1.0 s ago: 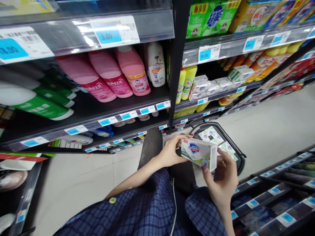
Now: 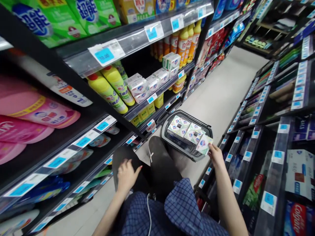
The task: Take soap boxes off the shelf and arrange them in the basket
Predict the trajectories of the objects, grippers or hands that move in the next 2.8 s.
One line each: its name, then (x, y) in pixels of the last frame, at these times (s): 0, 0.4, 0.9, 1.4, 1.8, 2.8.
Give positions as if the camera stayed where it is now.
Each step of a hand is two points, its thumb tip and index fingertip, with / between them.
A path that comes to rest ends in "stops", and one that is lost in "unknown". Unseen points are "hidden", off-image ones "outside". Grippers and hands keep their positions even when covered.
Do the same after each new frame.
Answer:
white and green soap box: (204, 145) (208, 132) (203, 133) (203, 134) stops
left hand: (140, 166)/(132, 160) (131, 167)/(117, 165) stops
right hand: (206, 143)/(206, 143) (210, 131)/(210, 133) (205, 133)/(205, 134) (205, 134)/(207, 131) (205, 135)/(206, 131) (205, 130)/(208, 129)

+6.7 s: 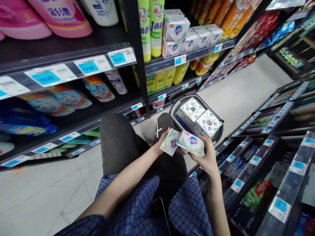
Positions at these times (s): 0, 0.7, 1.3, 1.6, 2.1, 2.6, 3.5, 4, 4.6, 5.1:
white and green soap box: (191, 144) (215, 161) (227, 151) (232, 135) (196, 110) (193, 112) stops
white and green soap box: (171, 142) (171, 141) (171, 141) (173, 141) (175, 143) (177, 147) (177, 147) stops
left hand: (171, 127)/(186, 135) (172, 126)/(187, 131) (172, 126)/(187, 131) (172, 126)/(187, 132) (172, 126)/(187, 131) (170, 124)/(186, 128) stops
right hand: (190, 151)/(196, 138) (205, 166)/(210, 143) (237, 160)/(218, 139) (221, 136)/(227, 128) (194, 116)/(201, 110) (190, 117)/(197, 113) (191, 118)/(197, 114) (192, 118)/(197, 114) (191, 118)/(197, 114) (192, 117)/(199, 112)

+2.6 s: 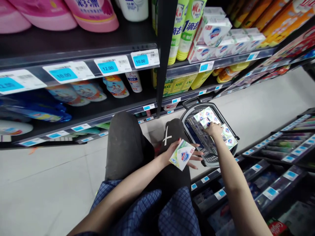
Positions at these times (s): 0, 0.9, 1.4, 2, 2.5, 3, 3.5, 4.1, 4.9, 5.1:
white and green soap box: (182, 155) (182, 155) (182, 155) (182, 154) (182, 154) (189, 155) (234, 188) (230, 171) (204, 158) (201, 158)
left hand: (183, 139)/(200, 146) (182, 138)/(199, 145) (183, 137)/(200, 146) (183, 138)/(200, 146) (182, 137)/(199, 145) (190, 148)/(194, 145) (185, 138)/(197, 144) (186, 141)/(197, 145) (189, 147)/(199, 150) (191, 152)/(198, 150)
right hand: (203, 129)/(211, 125) (204, 130)/(211, 126) (204, 130)/(211, 126) (203, 130)/(211, 126) (205, 129)/(214, 124) (193, 161)/(199, 153) (237, 202)/(221, 166) (241, 180)/(230, 159) (199, 164)/(210, 154) (197, 164)/(207, 153)

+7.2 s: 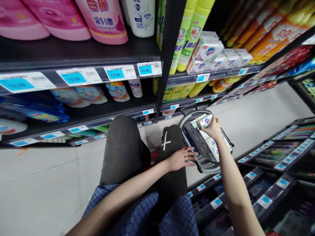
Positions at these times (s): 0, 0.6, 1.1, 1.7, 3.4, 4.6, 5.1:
white and pink soap box: hidden hidden hidden hidden (248, 32) (249, 170) (263, 168)
white and pink soap box: hidden hidden hidden hidden (244, 21) (139, 127) (131, 132)
left hand: (188, 149)/(194, 149) (184, 143)/(191, 144) (184, 143)/(191, 144) (184, 142)/(192, 144) (236, 61)/(234, 33) (137, 121)/(149, 124) (128, 127)/(139, 128)
right hand: (200, 128)/(211, 116) (195, 126)/(203, 117) (194, 126)/(204, 116) (194, 126)/(204, 116) (209, 173)/(206, 170) (256, 168)/(228, 149) (272, 174)/(242, 153)

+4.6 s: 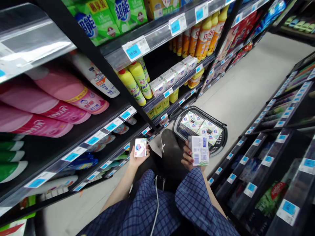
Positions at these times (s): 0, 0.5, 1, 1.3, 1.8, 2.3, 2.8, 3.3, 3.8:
white and pink soap box: (199, 150) (205, 147) (220, 151) (222, 147) (215, 158) (234, 151) (199, 115) (194, 115) (193, 115)
white and pink soap box: (140, 147) (138, 152) (138, 152) (138, 152) stops
left hand: (136, 145)/(146, 143) (134, 150)/(142, 147) (133, 150)/(142, 148) (132, 150)/(142, 148) (133, 150)/(142, 148) stops
right hand: (203, 148)/(185, 143) (210, 148)/(196, 141) (230, 150)/(221, 143) (214, 150)/(225, 145) (208, 157)/(224, 153) (216, 152)/(238, 145) (199, 119)/(203, 113) (195, 119)/(197, 115) (196, 120)/(196, 115)

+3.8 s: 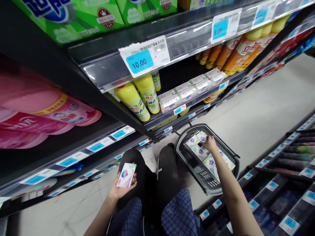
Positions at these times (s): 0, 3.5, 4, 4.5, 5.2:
white and pink soap box: (127, 175) (147, 227) (130, 215) outside (214, 157)
left hand: (124, 172)/(132, 169) outside/(154, 204) (140, 211)/(162, 216) outside/(162, 204) (156, 190)/(152, 170)
right hand: (204, 144)/(206, 137) outside/(162, 208) outside/(177, 233) outside/(170, 226) (206, 164)/(221, 147)

